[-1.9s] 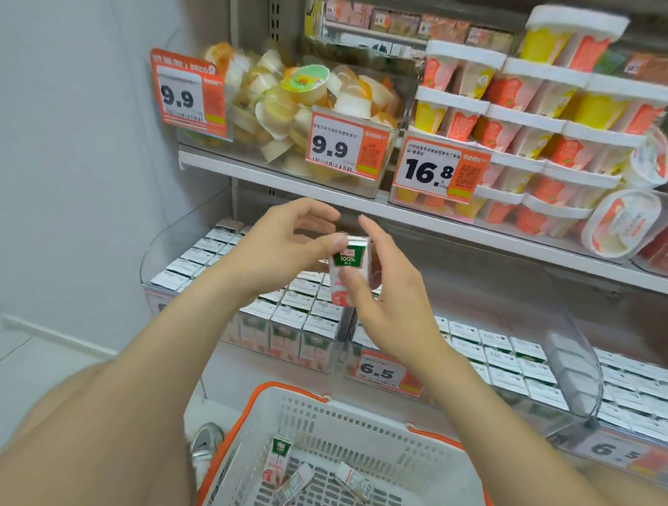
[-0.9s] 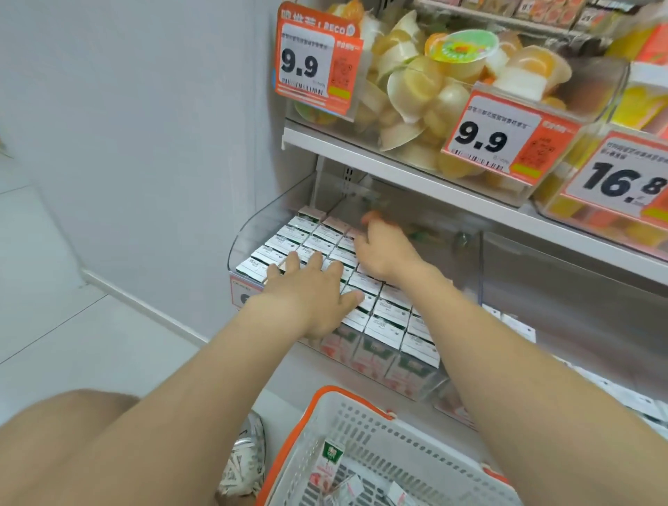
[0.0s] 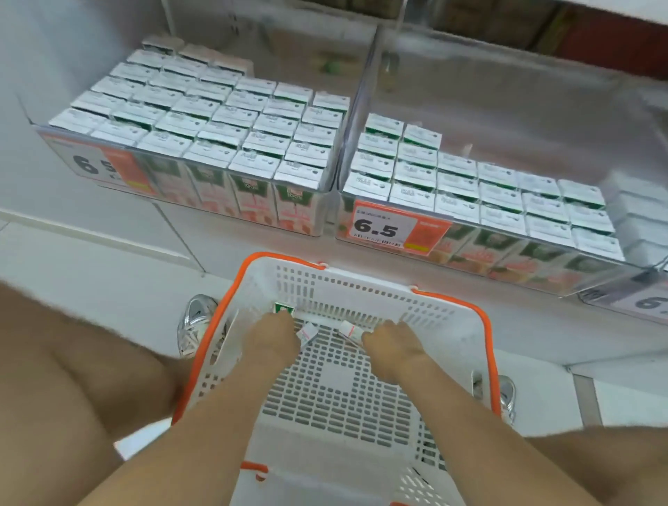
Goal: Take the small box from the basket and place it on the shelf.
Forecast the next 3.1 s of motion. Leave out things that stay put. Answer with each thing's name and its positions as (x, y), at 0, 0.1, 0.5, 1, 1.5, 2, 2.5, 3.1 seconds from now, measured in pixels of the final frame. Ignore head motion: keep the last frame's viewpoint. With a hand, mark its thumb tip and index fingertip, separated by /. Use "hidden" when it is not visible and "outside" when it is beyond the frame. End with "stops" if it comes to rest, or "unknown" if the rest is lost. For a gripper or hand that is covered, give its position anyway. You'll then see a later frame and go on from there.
small green and white juice carton: (306, 334) (306, 334) (305, 338) (315, 339) (331, 350) (362, 176) (412, 107) (369, 104)
small green and white juice carton: (353, 333) (353, 333) (354, 336) (353, 337) (375, 316) (476, 141) (458, 142) hidden
left hand: (291, 334)/(285, 335) (295, 345)/(287, 339) (305, 353)/(293, 345) (313, 330)/(300, 335) (308, 395)/(336, 324) (383, 179)/(384, 144) (423, 102)/(436, 66) (377, 59)/(388, 30)
right hand: (379, 353)/(372, 345) (384, 357)/(376, 344) (376, 365)/(360, 343) (362, 338)/(358, 331) (358, 375)/(357, 323) (487, 129)/(509, 69) (476, 150)/(455, 110) (379, 111)/(379, 14)

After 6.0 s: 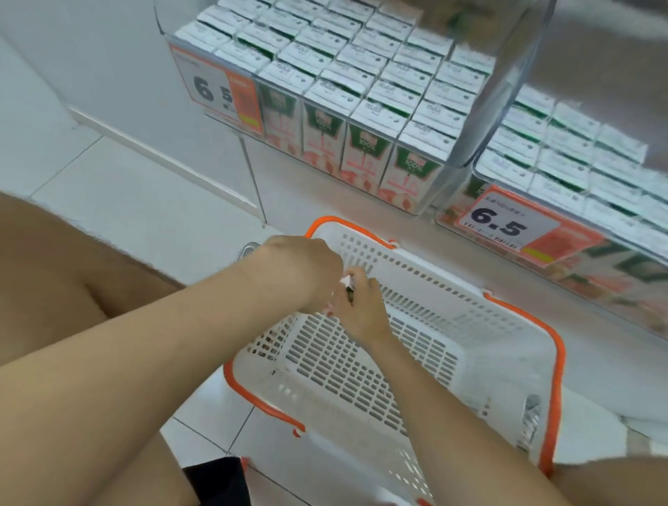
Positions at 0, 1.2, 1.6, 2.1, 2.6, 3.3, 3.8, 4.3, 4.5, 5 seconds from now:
small green and white juice carton: (347, 289) outside outside stops
clear plastic bin of juice cartons: (344, 83) (344, 83) (344, 83) (344, 83) (344, 83) (339, 50) (342, 39) (361, 27) (360, 25) (367, 25)
left hand: (304, 282)/(301, 286) (368, 130)/(357, 73) (369, 125)/(347, 69) (286, 64)/(188, 12) (288, 85)/(247, 17) (279, 106)/(266, 77) (255, 82)/(274, 60) (272, 54)/(296, 51) (278, 52)/(300, 52) (283, 47)/(300, 45)
right hand: (338, 281)/(340, 283) (489, 9)/outside (428, 0)/(437, 15) outside (284, 6)/(299, 35) (375, 151)/(389, 142) (385, 114)/(400, 104) (405, 127)/(409, 91) (409, 103)/(409, 70) (420, 85)/(418, 44)

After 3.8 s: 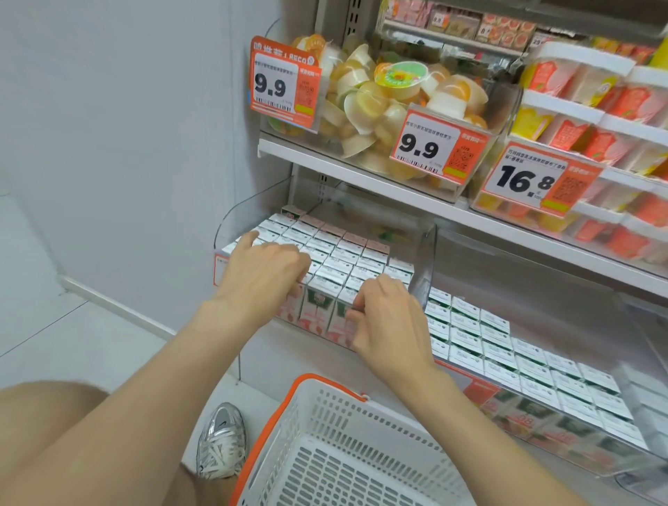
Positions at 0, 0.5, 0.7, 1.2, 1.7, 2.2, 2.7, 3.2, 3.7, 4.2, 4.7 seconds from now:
small green and white juice carton: (293, 212) (293, 212) (293, 212) (293, 212) (293, 212) (293, 212) (282, 198) (286, 206) (291, 201) (293, 207) (300, 206)
clear plastic bin of juice cartons: (324, 269) (332, 258) (331, 256) (335, 255) (335, 255) (332, 262) stops
left hand: (268, 291)/(286, 285) (279, 274)/(295, 275) (283, 273)/(298, 274) (286, 270)/(297, 271) (325, 285)/(316, 279) (305, 288)/(282, 238) (283, 288)/(279, 236) (295, 279)/(281, 232) (296, 269)/(280, 234) (295, 270)/(280, 233) (313, 277)/(296, 240)
right hand: (354, 314)/(363, 312) (365, 315)/(365, 297) (366, 302)/(364, 286) (371, 293)/(367, 273) (372, 316)/(362, 296) (301, 224)/(308, 221) (286, 211)/(299, 208) (286, 210)/(296, 199) (288, 200)/(298, 201) (281, 208)/(299, 203) (299, 230)/(318, 211)

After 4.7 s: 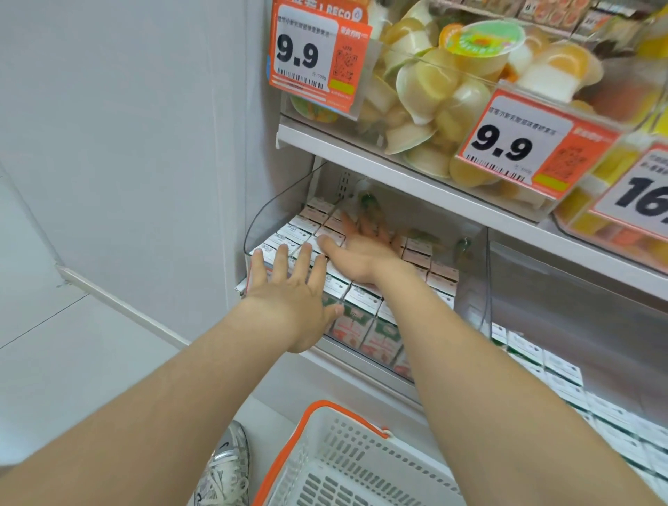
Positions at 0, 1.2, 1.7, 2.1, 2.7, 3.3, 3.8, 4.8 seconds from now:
clear plastic bin of juice cartons: hidden (645, 418) (629, 431) (631, 416) (600, 390) (609, 397) stops
left hand: (338, 300)/(319, 250) (560, 426)/(581, 427) (579, 475)/(589, 479) (578, 443)/(590, 449) (562, 420)/(562, 422) (563, 417)/(500, 286) (538, 406)/(497, 285) (603, 418)/(609, 409)
right hand: (321, 236)/(344, 212) (604, 413)/(588, 410) outside outside outside (512, 316)/(501, 298) (503, 292)/(483, 309) (604, 416)/(611, 378)

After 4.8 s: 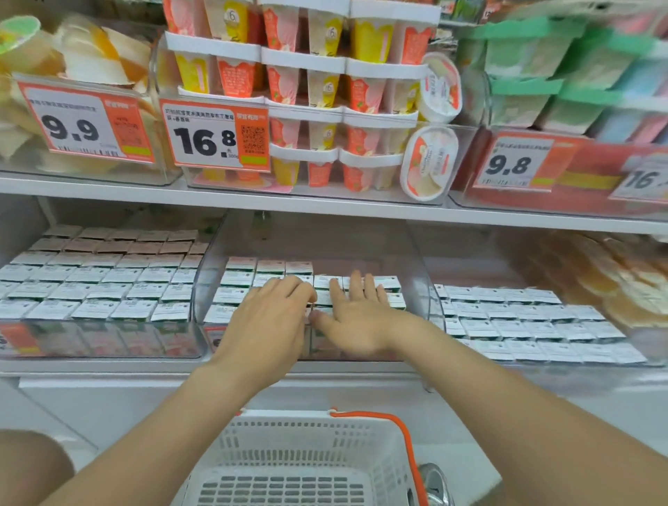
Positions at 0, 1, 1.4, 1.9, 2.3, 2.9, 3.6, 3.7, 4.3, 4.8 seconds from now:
clear plastic bin of juice cartons: (522, 311) (481, 311) (482, 309) (484, 297) (487, 297) (498, 295) stops
left hand: (293, 315)/(308, 305) (510, 372)/(475, 367) (442, 367)/(460, 362) (444, 331)/(455, 322) (425, 346)/(444, 340) (459, 330)/(435, 325) (450, 352)/(437, 323) (444, 347)/(440, 310) (442, 335)/(432, 331) (473, 317)/(450, 306)
right hand: (315, 311)/(337, 279) (578, 375)/(561, 365) (549, 375)/(557, 361) (529, 330)/(534, 324) (540, 335)/(535, 334) (508, 287)/(517, 268) (469, 275)/(462, 260) (440, 283)/(435, 264) (437, 292)/(432, 266) (519, 285)/(510, 283)

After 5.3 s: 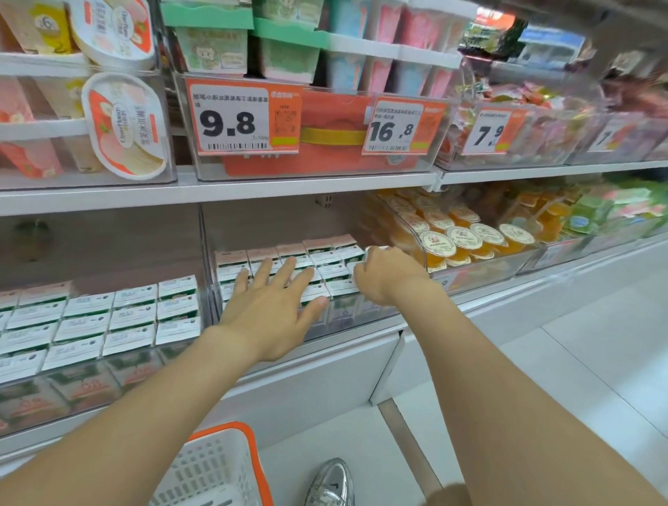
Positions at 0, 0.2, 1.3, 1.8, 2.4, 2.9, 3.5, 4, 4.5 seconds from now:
left hand: (323, 298)/(312, 267) (321, 299)/(312, 266) (320, 297)/(309, 267) (320, 299)/(306, 267) (318, 297)/(304, 266) (318, 298)/(293, 267) (317, 297)/(292, 268) (274, 330)/(248, 310) (216, 341)/(225, 315)
right hand: (364, 263)/(374, 271) (371, 259)/(375, 259) (370, 242)/(368, 231) (402, 288)/(384, 270) (324, 243)/(323, 243) (315, 239)/(316, 250) (326, 230)/(329, 249) (291, 274)/(281, 257) (262, 273)/(256, 257)

